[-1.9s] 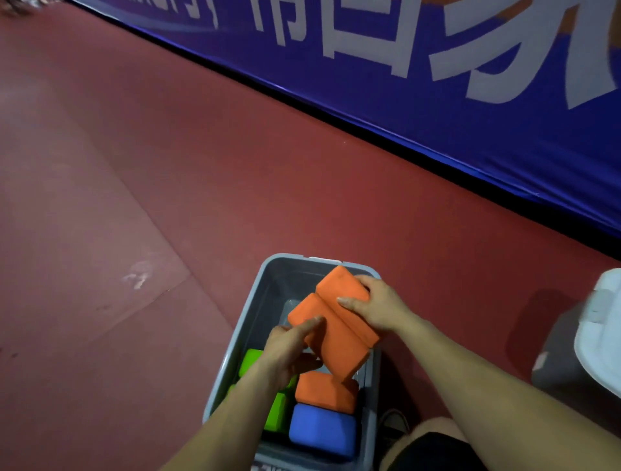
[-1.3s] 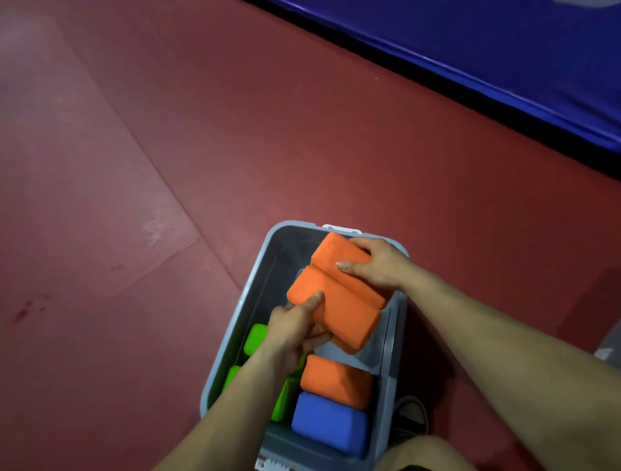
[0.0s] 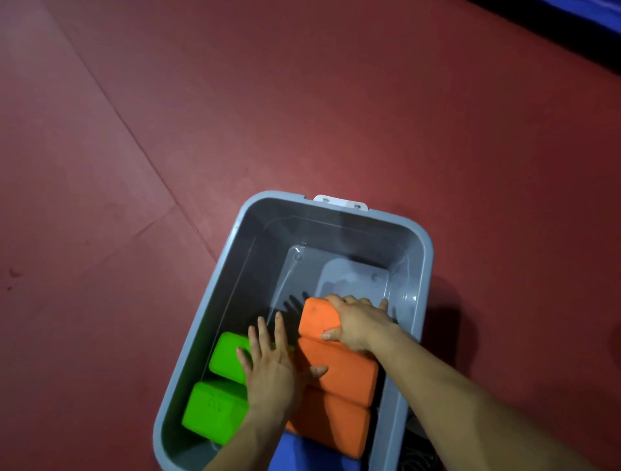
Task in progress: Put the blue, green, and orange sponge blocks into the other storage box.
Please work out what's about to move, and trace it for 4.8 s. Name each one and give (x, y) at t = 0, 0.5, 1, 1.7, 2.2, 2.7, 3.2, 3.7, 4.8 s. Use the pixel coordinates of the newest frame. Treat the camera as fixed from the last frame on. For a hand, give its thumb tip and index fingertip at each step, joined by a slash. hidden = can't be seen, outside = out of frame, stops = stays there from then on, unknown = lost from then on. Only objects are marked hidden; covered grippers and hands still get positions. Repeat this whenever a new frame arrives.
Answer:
orange sponge block: (330, 320) (344, 320) stops
left hand: (326, 361)/(273, 311) (346, 366)/(294, 296) outside unknown
right hand: (322, 333)/(327, 296) (345, 344)/(365, 291) outside unknown

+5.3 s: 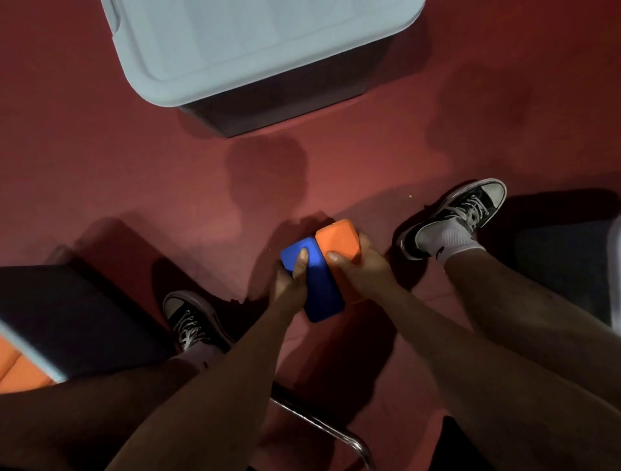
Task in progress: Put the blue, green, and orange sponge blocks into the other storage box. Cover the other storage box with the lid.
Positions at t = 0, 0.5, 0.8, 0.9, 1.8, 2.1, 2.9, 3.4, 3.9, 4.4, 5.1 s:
orange sponge block: (343, 257) (330, 243) (128, 260) outside outside outside outside outside outside outside outside
blue sponge block: (312, 279) (286, 268) (72, 321) outside outside outside outside outside outside stops
left hand: (308, 247)/(308, 254) (282, 228)/(287, 243) outside/(59, 289) outside outside outside outside outside outside outside unknown
right hand: (328, 253)/(349, 232) (306, 235)/(332, 221) (28, 276)/(114, 188) outside outside outside outside outside outside outside unknown

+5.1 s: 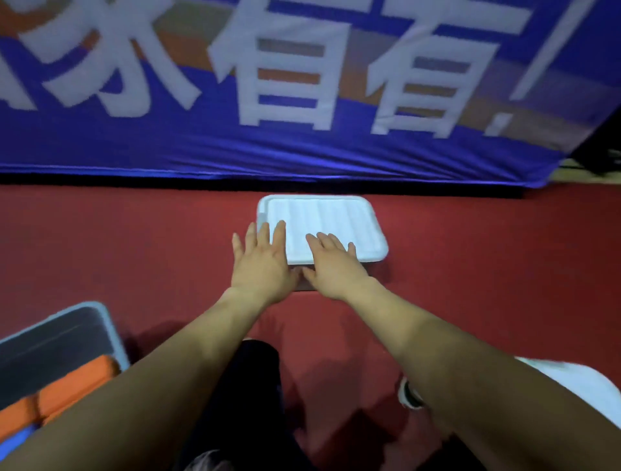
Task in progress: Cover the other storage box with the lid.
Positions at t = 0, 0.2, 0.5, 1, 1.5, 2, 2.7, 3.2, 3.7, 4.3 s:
white plastic box lid: hidden hidden hidden outside outside outside outside outside outside (381, 200)
left hand: (297, 265)/(278, 217) (382, 283)/(370, 232) (476, 335)/(477, 277) outside outside outside outside outside outside (332, 182)/(337, 181)
right hand: (302, 267)/(310, 233) (381, 280)/(399, 247) (485, 322)/(512, 296) outside outside outside outside outside outside (384, 251)/(401, 242)

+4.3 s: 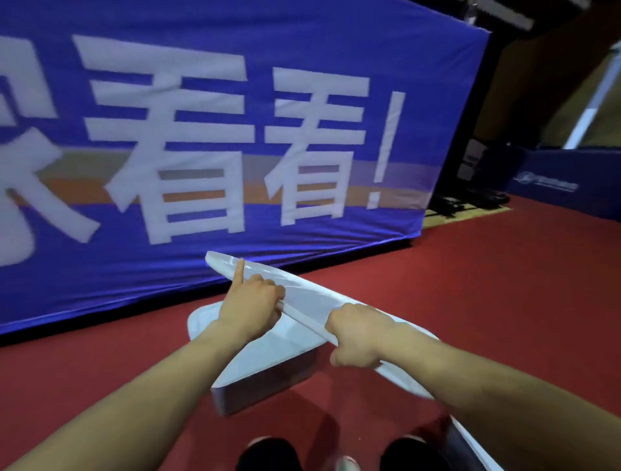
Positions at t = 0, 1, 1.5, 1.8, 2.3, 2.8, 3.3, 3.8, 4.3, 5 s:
white plastic box lid: (325, 316) outside outside outside outside outside outside outside outside outside
left hand: (276, 301)/(279, 297) outside outside unknown
right hand: (338, 355)/(349, 344) (129, 335)/(140, 319) outside/(11, 372) outside outside outside outside outside outside outside

